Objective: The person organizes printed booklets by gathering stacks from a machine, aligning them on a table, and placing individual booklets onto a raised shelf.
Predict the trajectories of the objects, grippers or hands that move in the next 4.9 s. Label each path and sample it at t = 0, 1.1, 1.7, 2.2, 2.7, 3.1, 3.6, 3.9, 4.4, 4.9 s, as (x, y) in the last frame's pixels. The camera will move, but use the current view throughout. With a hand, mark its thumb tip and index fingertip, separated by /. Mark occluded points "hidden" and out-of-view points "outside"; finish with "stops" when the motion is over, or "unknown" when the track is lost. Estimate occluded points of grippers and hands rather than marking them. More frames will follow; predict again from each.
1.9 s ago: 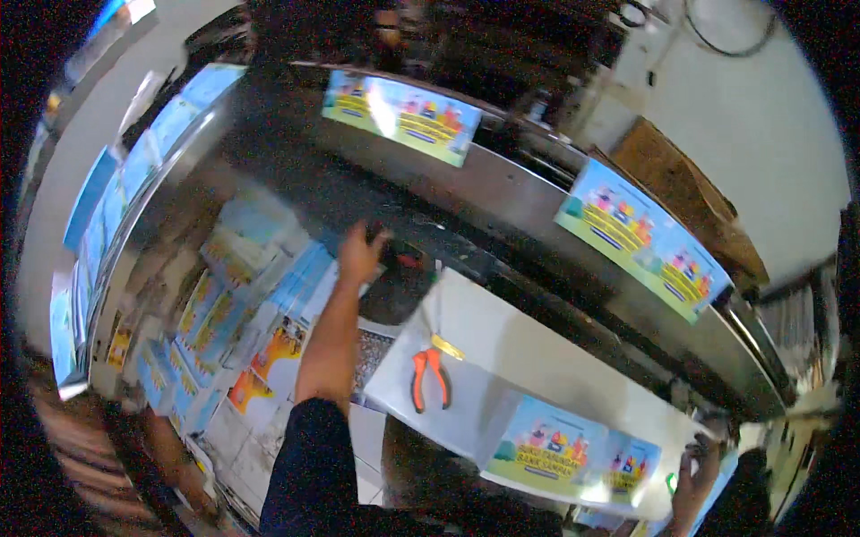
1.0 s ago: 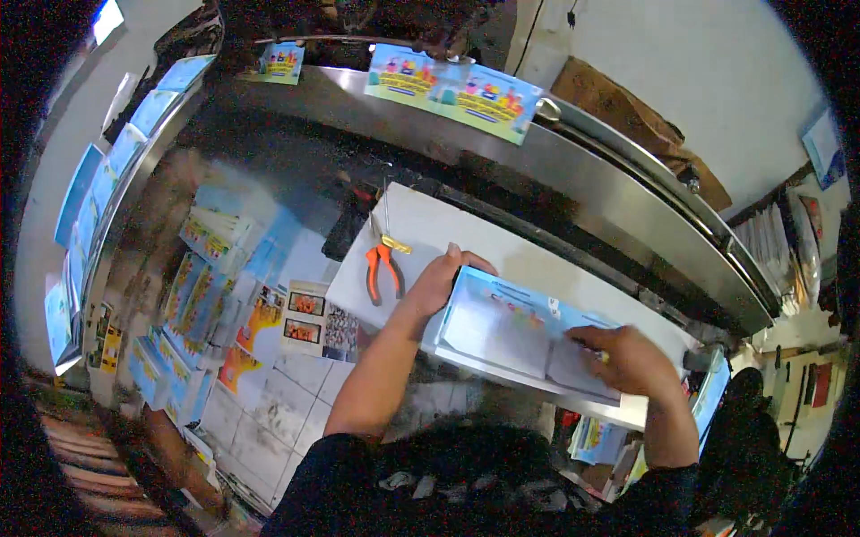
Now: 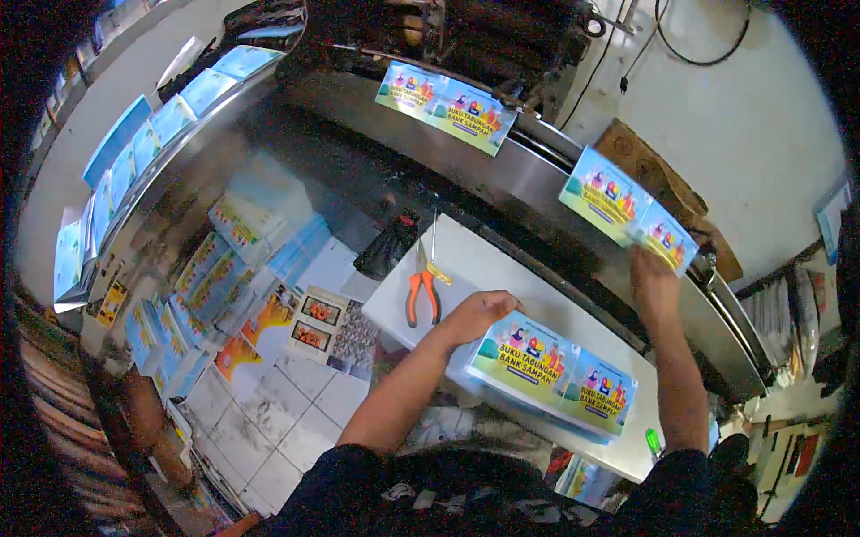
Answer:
blue and yellow printed booklet: (552, 372) (671, 145) (436, 103) (436, 103) (436, 103) (436, 103) (436, 103) hidden hidden hidden
blue and yellow printed booklet: hidden (553, 371) (545, 368) (587, 313) (627, 214) (456, 108) stops
blue and yellow printed booklet: hidden hidden hidden (545, 374) (545, 374) (546, 368) (581, 321) (585, 319) (632, 205) (446, 110)
left hand: (515, 305)/(522, 313) (511, 297)/(525, 312) (508, 298)/(522, 316) (502, 288)/(521, 310) (510, 294)/(524, 312) (506, 292)/(521, 314) (514, 333)/(522, 301) (512, 329)/(516, 287) (514, 323)/(527, 295) (523, 310)/(533, 299)
right hand: (636, 271)/(634, 249) (699, 206)/(694, 176) (561, 423)/(572, 371) (666, 314)/(665, 304) (643, 255)/(632, 231) (563, 413)/(569, 363) (608, 306)/(606, 291) (618, 291)/(613, 273) (643, 242)/(635, 218) (570, 407)/(572, 357)

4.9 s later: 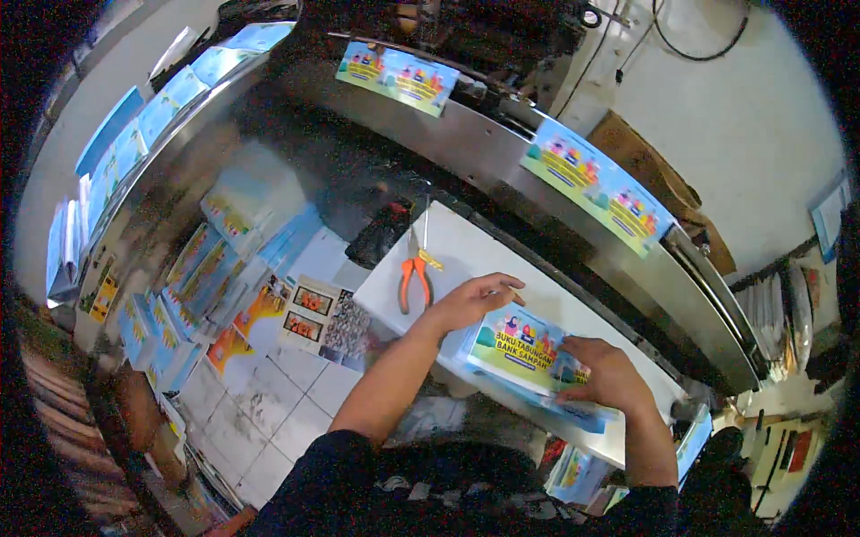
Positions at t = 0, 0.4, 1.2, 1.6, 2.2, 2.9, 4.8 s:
blue and yellow printed booklet: (537, 354) (590, 299) (444, 95) (444, 95) (444, 95) (444, 95) hidden
blue and yellow printed booklet: hidden (538, 362) (546, 354) (543, 349) (552, 343) (607, 192) (607, 192)
left hand: (513, 301)/(523, 289) (509, 286)/(524, 287) (516, 307)/(526, 288) (511, 287)/(525, 287) (509, 272)/(527, 279) (510, 273)/(529, 278) (512, 266)/(531, 274)
right hand: (561, 400)/(563, 349) (668, 296)/(668, 279) (581, 367)/(582, 326) (565, 394)/(569, 347) (592, 369)/(588, 348) (611, 263)/(608, 237) (561, 393)/(565, 337)

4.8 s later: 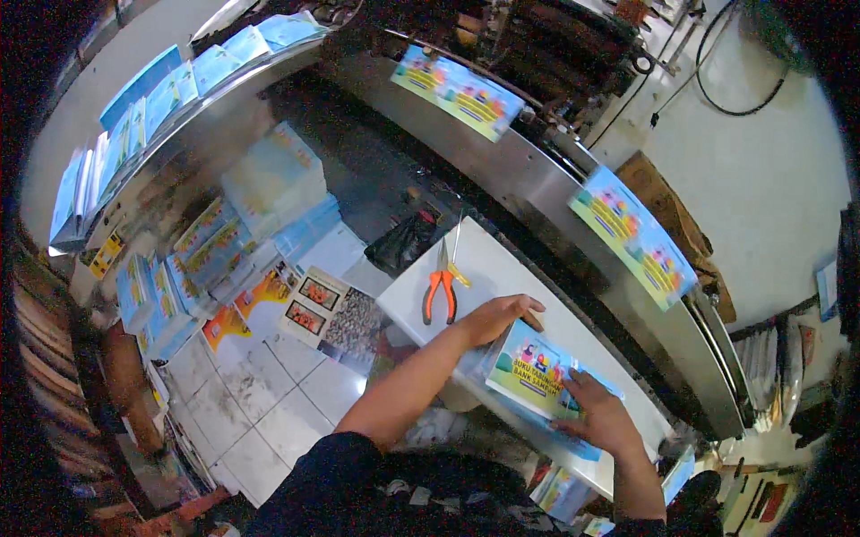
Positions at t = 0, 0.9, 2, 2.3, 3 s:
blue and yellow printed booklet: (551, 376) (652, 200) (476, 102) stops
blue and yellow printed booklet: hidden (558, 379) (617, 336) (721, 157) (631, 234)
right hand: (555, 430)/(567, 376) (673, 241)/(671, 217) (686, 331)/(688, 314) (728, 226)/(733, 200) (560, 424)/(572, 377)

